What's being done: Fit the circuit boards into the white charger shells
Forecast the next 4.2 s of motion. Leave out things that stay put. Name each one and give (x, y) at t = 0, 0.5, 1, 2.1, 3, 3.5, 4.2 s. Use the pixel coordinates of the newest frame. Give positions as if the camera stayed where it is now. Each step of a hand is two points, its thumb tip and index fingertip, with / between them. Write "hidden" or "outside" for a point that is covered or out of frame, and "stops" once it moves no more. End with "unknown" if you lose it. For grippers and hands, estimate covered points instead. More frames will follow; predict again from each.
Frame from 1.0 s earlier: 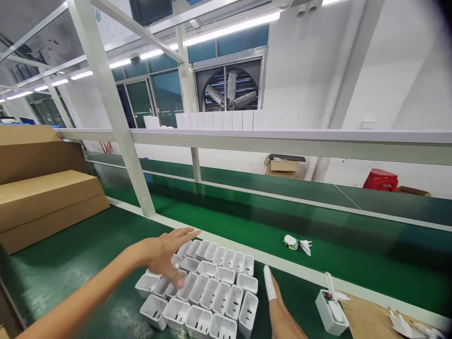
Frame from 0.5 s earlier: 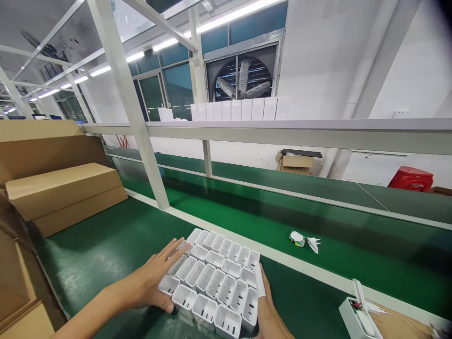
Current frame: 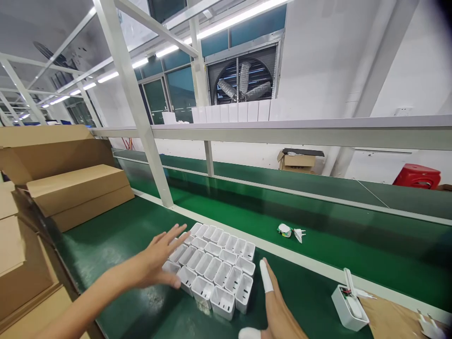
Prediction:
green circuit board with white plug cap: (285, 231) (285, 231) (282, 222) outside outside (344, 338) (333, 332)
white charger shell: hidden hidden hidden (249, 288) (302, 313) (304, 317) (306, 326)
left hand: (184, 275)/(191, 230) (256, 225)/(253, 213) (285, 228)/(284, 219) (236, 299)/(241, 293) (303, 335)/(305, 324) outside/(298, 279) outside/(311, 306)
right hand: (249, 330)/(259, 266) (295, 335)/(281, 322) unknown

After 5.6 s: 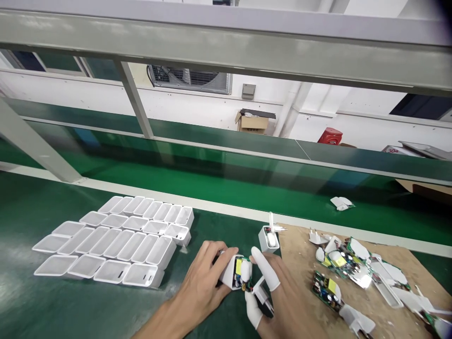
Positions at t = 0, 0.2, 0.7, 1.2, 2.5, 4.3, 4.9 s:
green circuit board with white plug cap: (242, 273) (241, 272) (234, 270) (232, 266) (243, 267) (265, 234) (265, 234)
white charger shell: (230, 272) (235, 276) (234, 276) (233, 273) (238, 273) (263, 241) (263, 241)
green circuit board with white plug cap: (340, 203) (340, 203) (340, 203) (340, 203) (340, 203) (258, 181) (244, 319)
left hand: (225, 271)/(238, 251) (231, 281)/(242, 251) (230, 285)/(220, 235) (221, 268)/(224, 240) (226, 278)/(227, 244) (252, 182)/(252, 183) (214, 230)/(208, 221)
right hand: (260, 288)/(251, 251) (251, 294)/(252, 252) (253, 288)/(239, 276) (248, 287)/(235, 266) (247, 282)/(245, 264) (259, 254)/(254, 250) (280, 279)/(265, 254)

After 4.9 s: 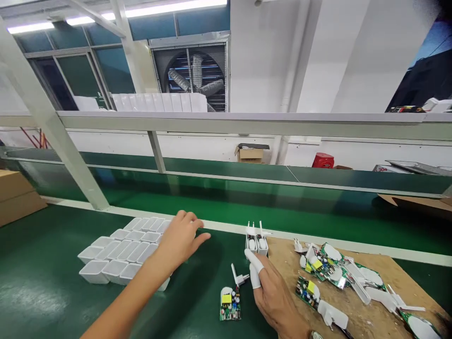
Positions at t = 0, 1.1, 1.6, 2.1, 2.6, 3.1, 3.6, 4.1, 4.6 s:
green circuit board with white plug cap: (230, 303) (223, 295) (244, 253) (231, 266) stops
white charger shell: hidden (219, 253) (221, 269) (220, 268) (222, 270) (222, 271) (222, 271) (222, 272) (230, 268)
left hand: (209, 234)/(206, 230) (218, 265)/(216, 236) (223, 290)/(227, 259) (219, 274)/(227, 250) (222, 274)/(230, 250) (222, 278)/(231, 253) stops
right hand: (260, 274)/(245, 251) (244, 301)/(224, 277) (255, 267)/(251, 247) (247, 282)/(239, 256) (247, 288)/(238, 259) (246, 284)/(239, 256) (244, 278)/(238, 253) (245, 285)/(239, 254) (243, 277)/(240, 257)

